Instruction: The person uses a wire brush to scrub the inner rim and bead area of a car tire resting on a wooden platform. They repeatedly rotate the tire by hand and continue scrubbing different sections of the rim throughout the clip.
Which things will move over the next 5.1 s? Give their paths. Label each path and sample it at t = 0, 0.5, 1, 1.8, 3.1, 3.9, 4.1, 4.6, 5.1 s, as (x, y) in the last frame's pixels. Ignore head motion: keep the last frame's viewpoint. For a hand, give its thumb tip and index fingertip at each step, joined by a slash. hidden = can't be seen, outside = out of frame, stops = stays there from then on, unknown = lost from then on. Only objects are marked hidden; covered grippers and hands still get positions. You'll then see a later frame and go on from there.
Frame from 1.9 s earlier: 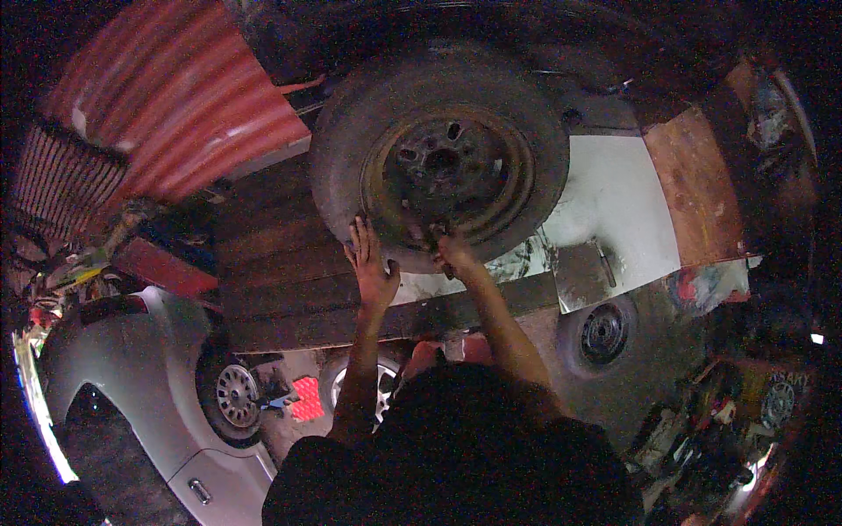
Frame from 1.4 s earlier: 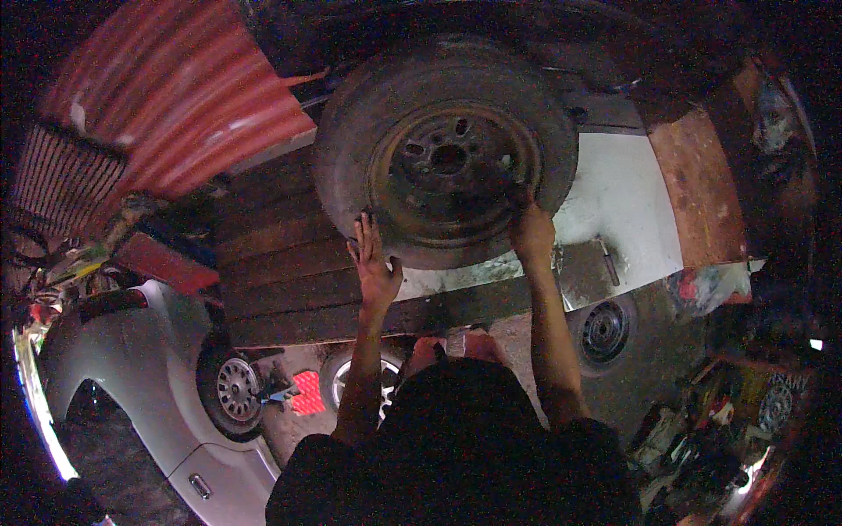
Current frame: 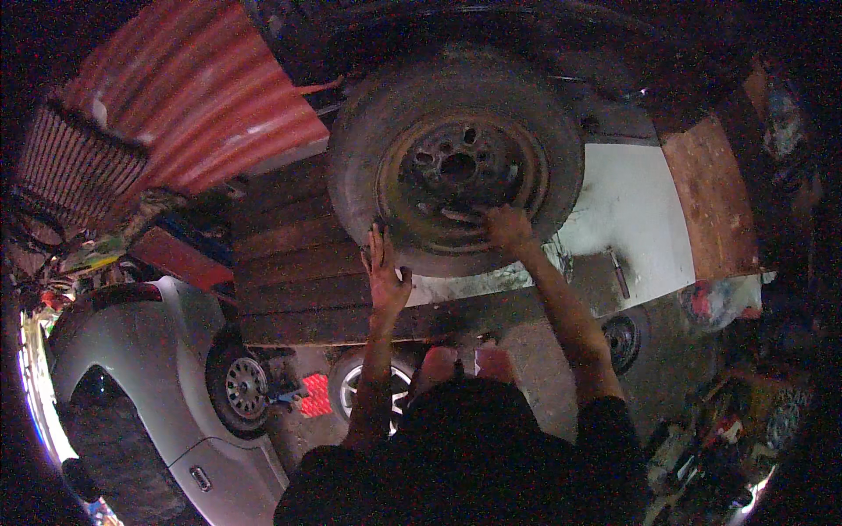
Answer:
wire brush with wooden handle: (470, 216) (460, 210) (499, 209) (467, 208) (427, 229) (474, 209) (495, 219) (450, 243) (453, 231)
left hand: (403, 267)/(386, 230) (411, 271)/(398, 230) (413, 277)/(397, 236) (417, 292)/(406, 251) (423, 294)/(410, 254) (412, 294)/(395, 252) (426, 287)/(410, 246) (458, 329)/(421, 307) (480, 356)/(447, 334)
right hand: (493, 225)/(488, 210) (478, 223)/(469, 198) (515, 227)/(510, 209) (479, 226)/(473, 202) (434, 250)/(436, 246) (491, 237)/(491, 215) (501, 240)/(498, 219) (468, 256)/(460, 243) (463, 247)/(461, 238)

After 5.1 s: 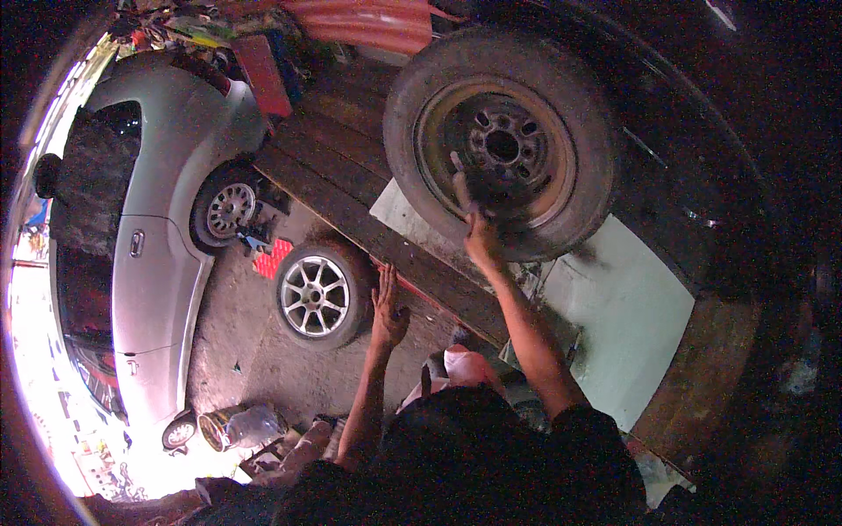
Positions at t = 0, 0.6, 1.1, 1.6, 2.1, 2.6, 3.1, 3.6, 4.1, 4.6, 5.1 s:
wire brush with wooden handle: (466, 200) (458, 208) (452, 212) (454, 191) (438, 195) (501, 217) (495, 255) (516, 223) (577, 196) (553, 248) (511, 240)
left hand: (403, 310)/(392, 267) (416, 300)/(396, 261) (404, 310)/(388, 268) (401, 316)/(385, 274) (392, 328)/(374, 286) (402, 324)/(384, 283) (404, 318)/(389, 275) (402, 295)/(389, 253) (427, 214)/(445, 184) (432, 221)/(453, 185) (429, 221)/(450, 186)
right hand: (463, 218)/(468, 212) (462, 222)/(473, 202) (452, 229)/(460, 214) (451, 215)/(464, 198) (432, 219)/(439, 205) (494, 243)/(506, 231) (489, 284)/(494, 260) (516, 247)/(523, 232) (573, 245)/(582, 230) (533, 271)/(545, 264) (494, 275)/(509, 258)

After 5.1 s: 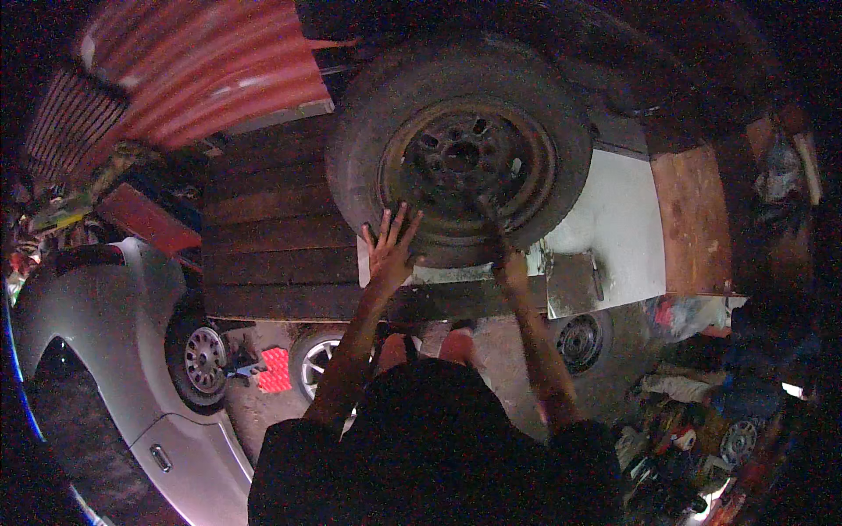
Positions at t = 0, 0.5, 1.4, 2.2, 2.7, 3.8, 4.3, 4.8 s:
wire brush with wooden handle: (492, 221) (441, 226) (475, 222) (460, 212) (455, 220) (434, 202) (503, 200) (470, 202)
left hand: (418, 256)/(420, 214) (380, 250)/(351, 211) (396, 279)/(393, 240) (403, 292)/(390, 254) (400, 293)/(386, 253) (440, 326)/(405, 306) (447, 323)/(412, 302) (452, 328)/(419, 303)
right hand: (499, 259)/(501, 236) (440, 245)/(433, 245) (479, 243)/(485, 238) (466, 240)/(476, 223) (460, 238)/(467, 233) (457, 215)/(451, 205) (511, 203)/(508, 197) (486, 206)/(481, 203)

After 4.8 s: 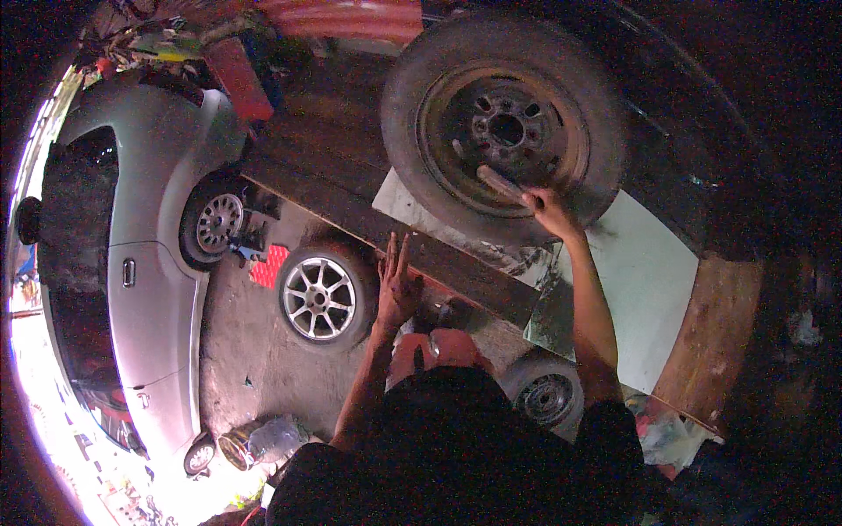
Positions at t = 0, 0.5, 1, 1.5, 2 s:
wire brush with wooden handle: (507, 187) (471, 202) (475, 201) (455, 195) (528, 226)
left hand: (425, 279)/(407, 237) (417, 280)/(403, 242) (418, 296)/(394, 246) (413, 267)/(395, 222) (400, 253)/(399, 203)
right hand: (518, 196)/(517, 194) (485, 215)/(487, 206) (486, 215)/(490, 209) (450, 217)/(452, 212) (520, 253)/(533, 236)

